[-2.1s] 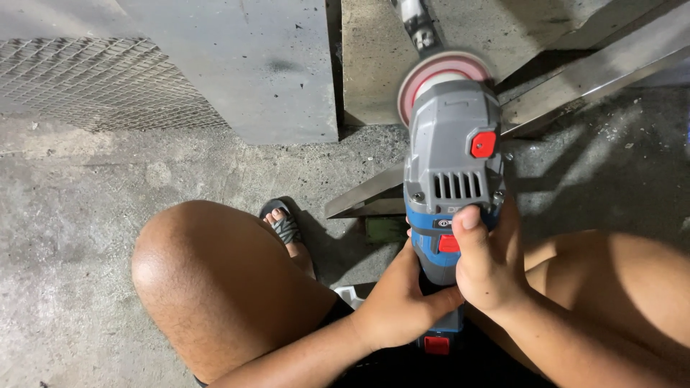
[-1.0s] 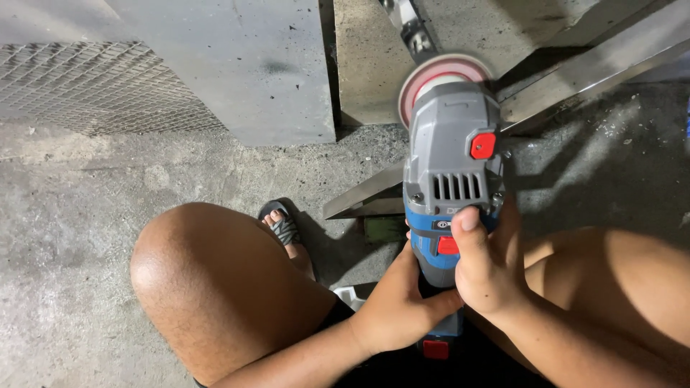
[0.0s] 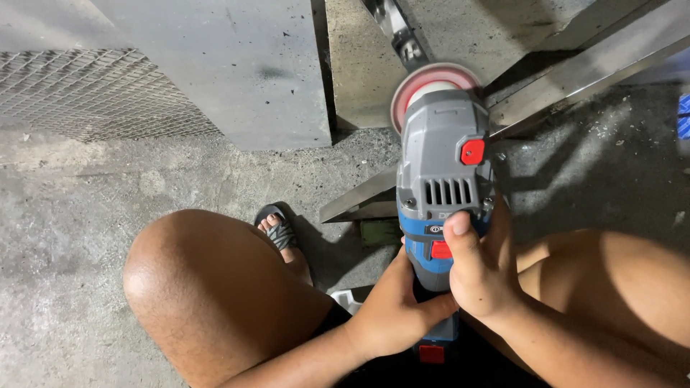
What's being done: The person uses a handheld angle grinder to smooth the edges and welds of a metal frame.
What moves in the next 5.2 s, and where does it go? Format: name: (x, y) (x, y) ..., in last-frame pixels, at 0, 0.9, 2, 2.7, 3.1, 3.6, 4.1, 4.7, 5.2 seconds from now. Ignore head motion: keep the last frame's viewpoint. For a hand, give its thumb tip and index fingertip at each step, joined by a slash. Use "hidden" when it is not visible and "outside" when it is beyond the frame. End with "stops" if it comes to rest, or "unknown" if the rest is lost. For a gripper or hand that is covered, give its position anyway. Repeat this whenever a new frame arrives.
blue and gray cordless angle grinder: (444, 205) (438, 198) (440, 206) (436, 199) (438, 201) (439, 208) (433, 205) (428, 200) (432, 207)
right hand: (454, 220)/(446, 175) (449, 213)/(444, 167) (453, 221)/(445, 183) (448, 215)/(441, 169) (448, 217)/(438, 173) (450, 222)/(442, 182) (442, 220)/(438, 176) (437, 216)/(433, 165) (442, 219)/(437, 173)

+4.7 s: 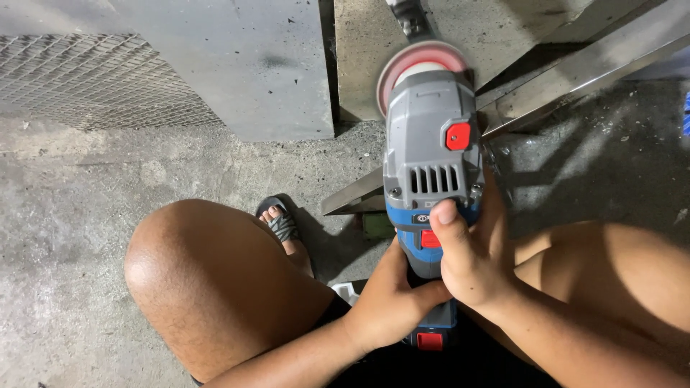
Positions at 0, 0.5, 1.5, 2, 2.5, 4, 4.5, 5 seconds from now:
blue and gray cordless angle grinder: (431, 193) (435, 200) (434, 194) (433, 192) (439, 198) (439, 186) (450, 195) (448, 188)
right hand: (440, 209)/(437, 156) (445, 212)/(441, 165) (445, 210)/(437, 170) (443, 208)/(438, 162) (448, 213)/(442, 167) (447, 200)/(442, 148) (457, 209)/(450, 164) (456, 203)/(448, 155)

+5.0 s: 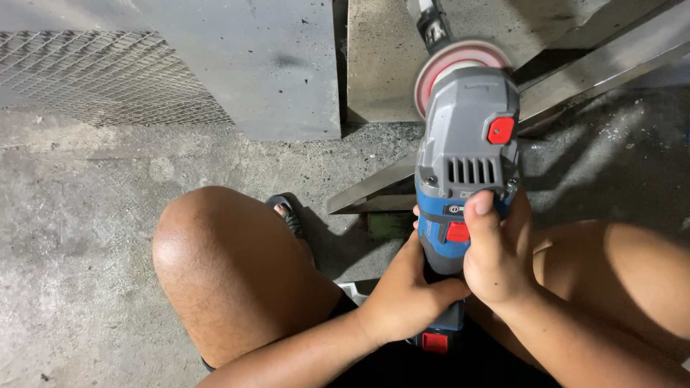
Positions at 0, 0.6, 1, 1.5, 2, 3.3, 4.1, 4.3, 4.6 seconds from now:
blue and gray cordless angle grinder: (465, 186) (469, 183) (472, 194) (471, 194) (467, 180) (456, 191) (456, 192) (453, 196) (458, 193)
left hand: (461, 291)/(457, 231) (462, 290)/(459, 228) (464, 301)/(462, 240) (467, 301)/(463, 243) (463, 288)/(459, 228) (459, 288)/(458, 236) (457, 286)/(456, 238) (460, 286)/(456, 245) (464, 285)/(459, 239)
right hand: (476, 200)/(467, 154) (481, 198)/(470, 155) (484, 210)/(467, 170) (481, 209)/(463, 172) (479, 195)/(461, 156) (466, 205)/(465, 159) (466, 202)/(476, 144) (464, 207)/(457, 168) (474, 206)/(468, 162)

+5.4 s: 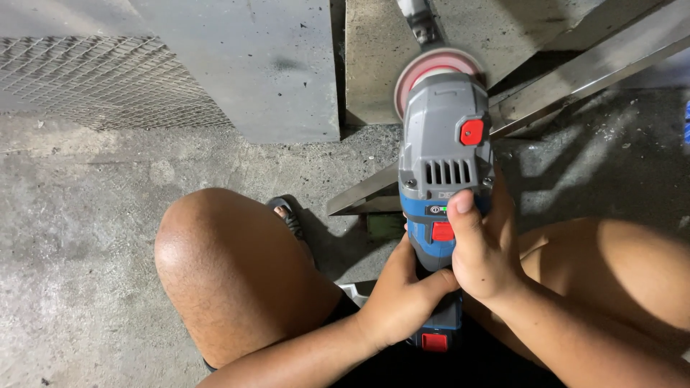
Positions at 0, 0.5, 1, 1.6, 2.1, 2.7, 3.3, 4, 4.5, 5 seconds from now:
blue and gray cordless angle grinder: (444, 186) (457, 195) (452, 193) (452, 182) (458, 192) (463, 192) (461, 182) (468, 188) (470, 193) (465, 185)
left hand: (454, 279)/(450, 234) (461, 288)/(458, 240) (460, 289)/(450, 238) (465, 286)/(454, 227) (463, 297)/(456, 239) (463, 300)/(455, 243) (460, 290)/(453, 227) (464, 297)/(457, 239) (469, 301)/(460, 241) (458, 291)/(455, 233)
right hand: (458, 198)/(450, 152) (472, 205)/(461, 165) (464, 205)/(462, 156) (466, 192)/(462, 144) (470, 202)/(472, 146) (480, 204)/(458, 165) (476, 195)/(472, 144) (481, 199)/(465, 163) (487, 203)/(465, 168) (479, 196)/(473, 149)

